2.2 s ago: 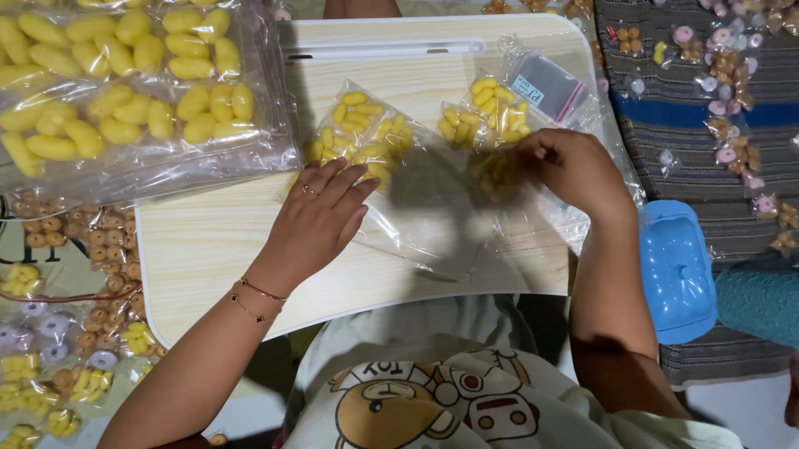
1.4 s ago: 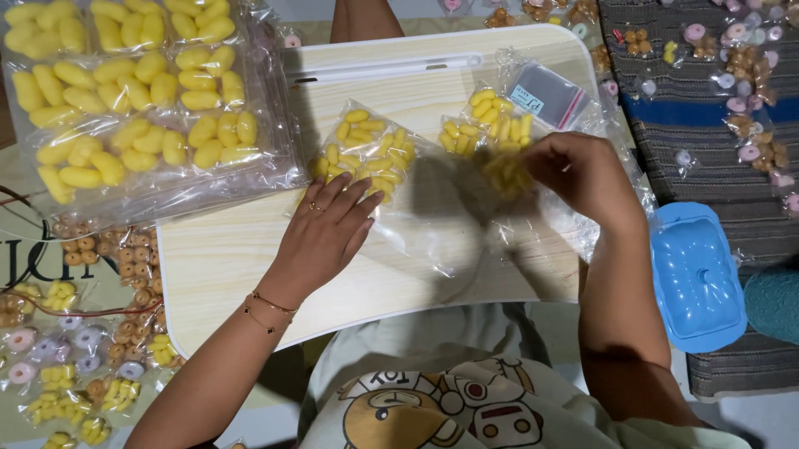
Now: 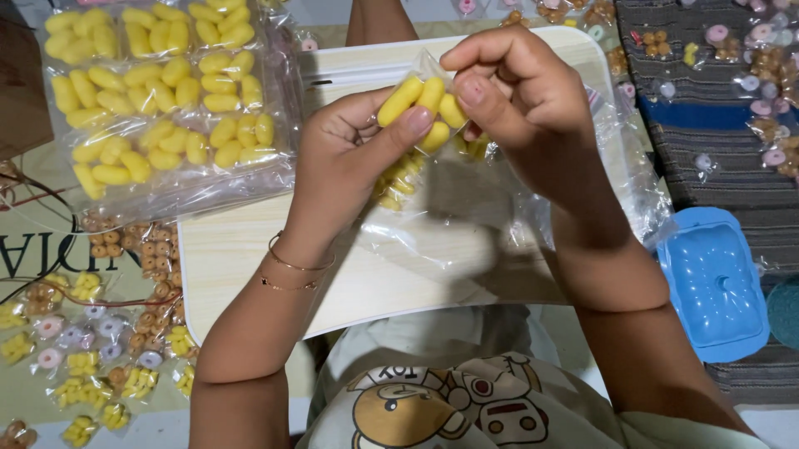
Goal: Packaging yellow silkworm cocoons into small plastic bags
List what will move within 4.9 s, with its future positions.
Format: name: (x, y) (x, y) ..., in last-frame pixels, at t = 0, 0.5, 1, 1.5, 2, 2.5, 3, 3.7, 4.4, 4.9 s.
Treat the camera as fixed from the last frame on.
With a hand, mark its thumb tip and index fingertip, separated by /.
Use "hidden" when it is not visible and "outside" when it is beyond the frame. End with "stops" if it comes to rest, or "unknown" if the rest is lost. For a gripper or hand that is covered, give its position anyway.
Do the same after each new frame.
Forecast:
small clear packet of yellow cocoons: (423, 107) (435, 118) (425, 123) (420, 122) (427, 118) (438, 134) (427, 109) (584, 97) (536, 223) (483, 251)
left hand: (425, 119)/(430, 89) (421, 119)/(418, 93) (404, 102)/(403, 105) (425, 122)/(415, 76) (385, 91)/(413, 59) (456, 152)/(448, 138) (430, 121)/(427, 91) (474, 245)/(460, 233) (477, 254)/(466, 211) (467, 245)/(465, 202)
right hand: (463, 86)/(451, 65) (441, 117)/(444, 89) (443, 122)/(438, 91) (452, 106)/(454, 97) (459, 95)/(460, 95) (447, 98)/(454, 100) (454, 116)/(451, 76) (603, 107)/(631, 46) (565, 222)/(563, 214) (499, 244)/(487, 236)

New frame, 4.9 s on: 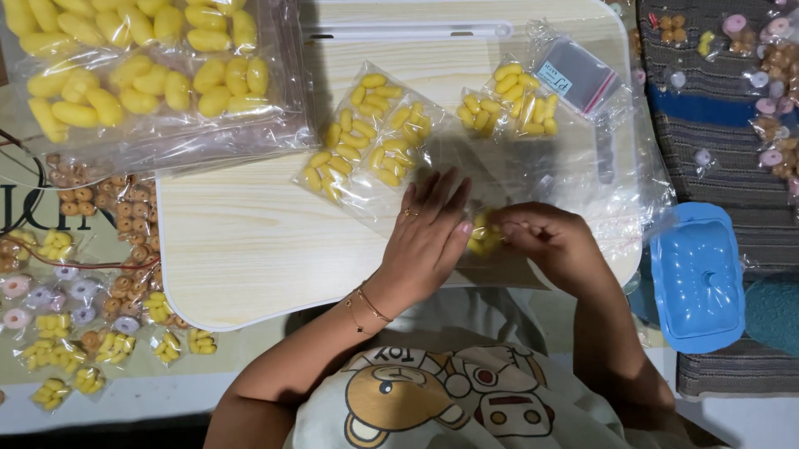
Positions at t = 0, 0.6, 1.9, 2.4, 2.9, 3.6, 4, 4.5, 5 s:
small clear packet of yellow cocoons: (484, 234) (421, 214) (411, 208) (398, 201) (383, 201) (385, 185) (385, 185) (385, 185) hidden
left hand: (470, 228)/(471, 182) (382, 208)/(383, 157) (392, 214)/(406, 171) (394, 210)/(404, 166) (373, 195)/(393, 158) (389, 204)/(398, 160) stops
right hand: (501, 229)/(490, 219) (449, 211)/(434, 193) (422, 225)/(402, 211) (414, 219)/(400, 207) (407, 226)/(397, 217) (406, 230)/(391, 211) (419, 203)/(420, 170) (413, 201)/(410, 179) (408, 229)/(388, 202)

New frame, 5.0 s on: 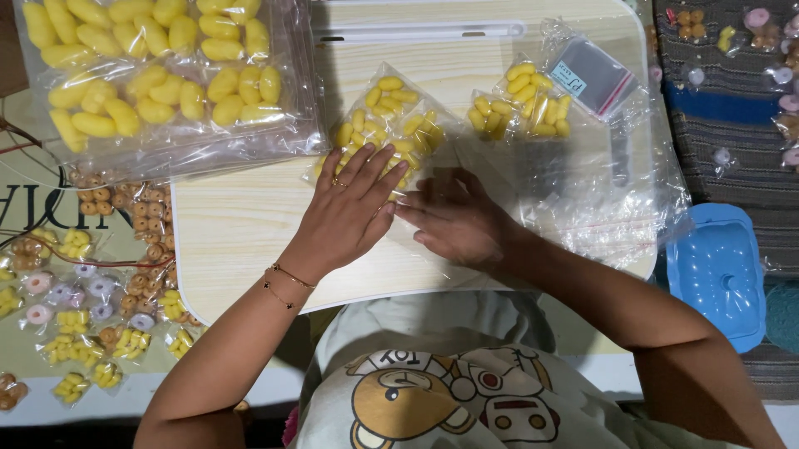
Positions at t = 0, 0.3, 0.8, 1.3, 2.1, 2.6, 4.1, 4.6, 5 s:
left hand: (393, 208)/(407, 166) (395, 205)/(409, 165) (410, 191)/(416, 146) (411, 193)/(419, 145) (412, 191)/(420, 145) (413, 191)/(420, 146) (413, 191)/(419, 146) (411, 195)/(419, 148) (418, 192)/(424, 144)
right hand: (416, 231)/(397, 205) (417, 224)/(406, 194) (423, 208)/(423, 164) (431, 201)/(427, 161) (425, 207)/(437, 156) (425, 206)/(432, 154) (426, 209)/(430, 157) (427, 206)/(426, 160) (435, 203)/(439, 158)

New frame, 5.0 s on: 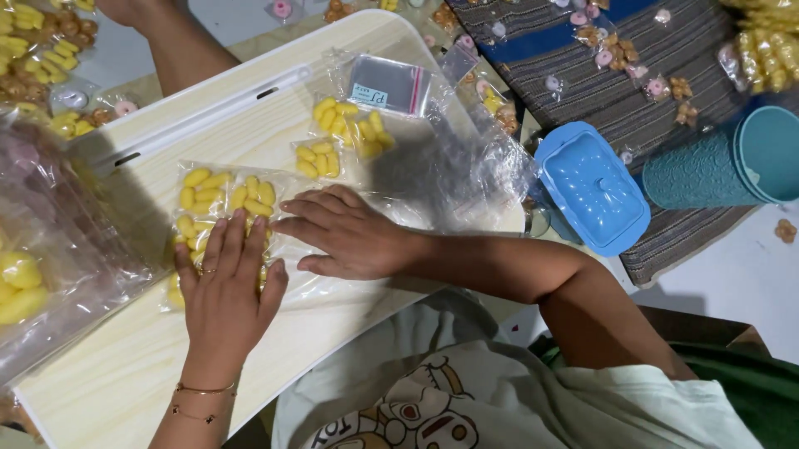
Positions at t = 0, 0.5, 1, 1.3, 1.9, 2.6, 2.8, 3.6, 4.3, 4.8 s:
small clear packet of yellow cocoons: (371, 133) (371, 133) (371, 133) (371, 133) (371, 133) (369, 135) (367, 156) (390, 85) (260, 254) (269, 253)
left hand: (278, 264)/(260, 219) (280, 264)/(259, 219) (278, 265)/(259, 219) (278, 264)/(260, 220) (273, 263)/(258, 220) (272, 270)/(268, 230) (269, 269)/(270, 233) (298, 270)/(302, 234) (268, 269)/(253, 245) (270, 271)/(259, 248)
right hand: (297, 267)/(279, 225) (298, 267)/(279, 225) (298, 267)/(279, 225) (298, 269)/(276, 226) (382, 268)/(358, 252) (367, 137)/(365, 110) (376, 146)/(375, 126) (339, 238)/(336, 167) (315, 118)/(282, 48) (282, 270)/(284, 237)

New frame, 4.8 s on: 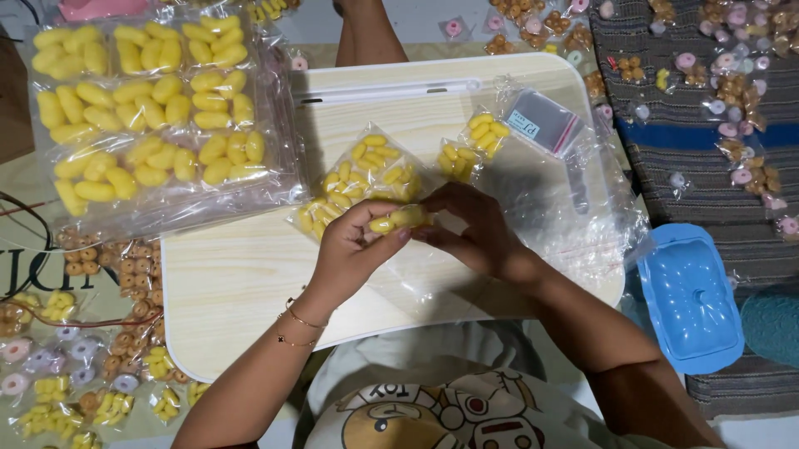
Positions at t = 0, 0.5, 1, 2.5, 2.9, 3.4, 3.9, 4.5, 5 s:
small clear packet of yellow cocoons: (399, 220) (398, 222) (398, 223) (399, 223) (398, 223) (399, 222) (398, 224) (412, 213) (420, 225)
right hand: (413, 236)/(421, 211) (415, 234)/(421, 212) (415, 236)/(421, 212) (416, 235)/(421, 212) (417, 235)/(421, 212) (415, 235)/(420, 211) (417, 236)/(421, 212) (428, 218)/(435, 207) (426, 218)/(425, 208)

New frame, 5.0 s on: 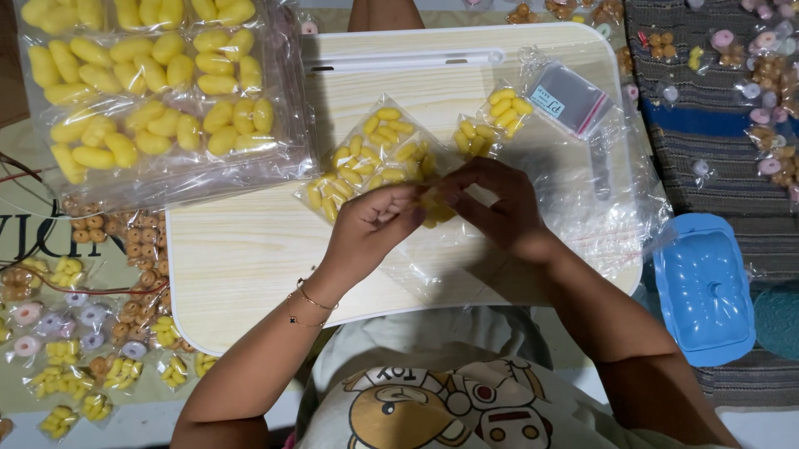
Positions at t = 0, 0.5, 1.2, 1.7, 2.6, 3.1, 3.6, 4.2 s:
small clear packet of yellow cocoons: (434, 205) (431, 197) (486, 149) (506, 134) (486, 254) (470, 252) (459, 243) (445, 204)
left hand: (419, 210)/(424, 199) (419, 211)/(420, 199) (422, 210)/(427, 194) (459, 265)/(463, 219) (457, 256)/(470, 216) (450, 234)/(436, 222) (428, 219)/(416, 171) (430, 221)/(416, 171)
right hand: (441, 197)/(440, 186) (444, 195)/(446, 179) (509, 139)/(502, 116) (542, 127)/(530, 111) (491, 285)/(493, 261) (478, 278)/(470, 253) (469, 284)/(461, 250) (439, 262)/(437, 218)

